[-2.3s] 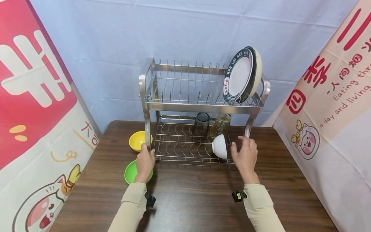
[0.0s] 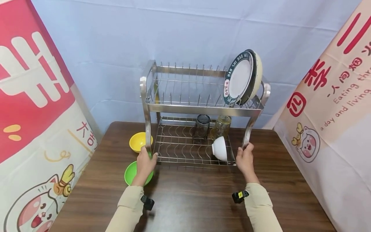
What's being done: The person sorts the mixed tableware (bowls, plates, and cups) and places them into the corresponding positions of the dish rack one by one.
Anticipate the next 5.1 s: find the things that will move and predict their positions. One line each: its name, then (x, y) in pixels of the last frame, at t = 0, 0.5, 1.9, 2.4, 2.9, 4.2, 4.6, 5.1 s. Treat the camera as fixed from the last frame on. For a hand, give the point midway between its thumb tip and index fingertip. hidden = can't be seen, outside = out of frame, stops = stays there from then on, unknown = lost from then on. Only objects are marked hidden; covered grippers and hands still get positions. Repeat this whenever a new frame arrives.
green plastic bowl: (136, 174) (136, 174) (136, 174) (140, 173) (140, 173) (137, 172) (142, 176) (148, 174)
left hand: (157, 149) (155, 149) (151, 178) (149, 186) (147, 188) (144, 180) (149, 182) (153, 184)

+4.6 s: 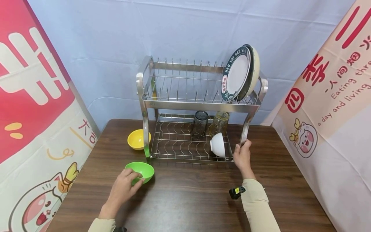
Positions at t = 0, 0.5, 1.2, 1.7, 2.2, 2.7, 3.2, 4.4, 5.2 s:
green plastic bowl: (140, 173) (145, 170) (153, 165) (160, 159) (165, 155) (168, 152) (174, 148) (195, 144) (201, 146)
left hand: (147, 179) (151, 181) (158, 176) (168, 171) (174, 167) (177, 162) (183, 158) (203, 154) (211, 154)

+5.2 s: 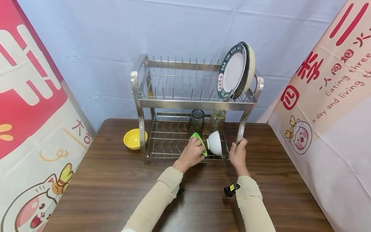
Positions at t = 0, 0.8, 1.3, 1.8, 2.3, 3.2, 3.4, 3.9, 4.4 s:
green plastic bowl: (198, 144) (201, 141) (203, 139) (205, 139) (206, 140) stops
left hand: (208, 153) (213, 152) (215, 149) (217, 149) (218, 151) (222, 153) (222, 152) (220, 159) (209, 160)

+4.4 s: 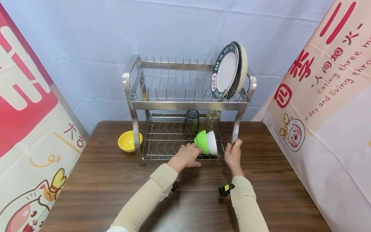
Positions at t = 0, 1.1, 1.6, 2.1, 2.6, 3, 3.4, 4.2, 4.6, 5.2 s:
left hand: (205, 160) (184, 162) (173, 162) (162, 165) (148, 165) (140, 160) (138, 156) (136, 152) stops

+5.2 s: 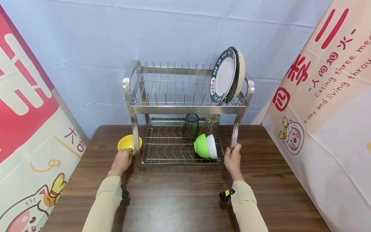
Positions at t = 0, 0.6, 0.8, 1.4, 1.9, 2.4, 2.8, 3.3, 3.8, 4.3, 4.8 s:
yellow plastic bowl: (129, 144) (124, 142) (121, 139) (120, 142) (118, 149) (116, 157) (119, 162) (122, 170) (129, 175) (135, 175) (145, 173)
left hand: (136, 154) (132, 151) (130, 150) (127, 152) (126, 159) (124, 166) (125, 172) (128, 179) (134, 181) (139, 181) (148, 180)

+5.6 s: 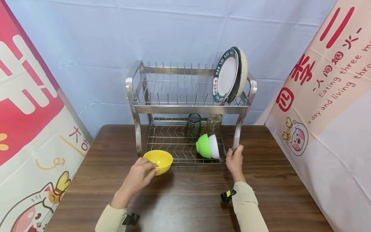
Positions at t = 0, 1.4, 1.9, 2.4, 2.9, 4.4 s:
yellow plastic bowl: (158, 162) (172, 147) (180, 147) (185, 146) (185, 144) (195, 144)
left hand: (162, 169) (181, 158) (186, 156) (192, 156) (196, 155) (208, 156)

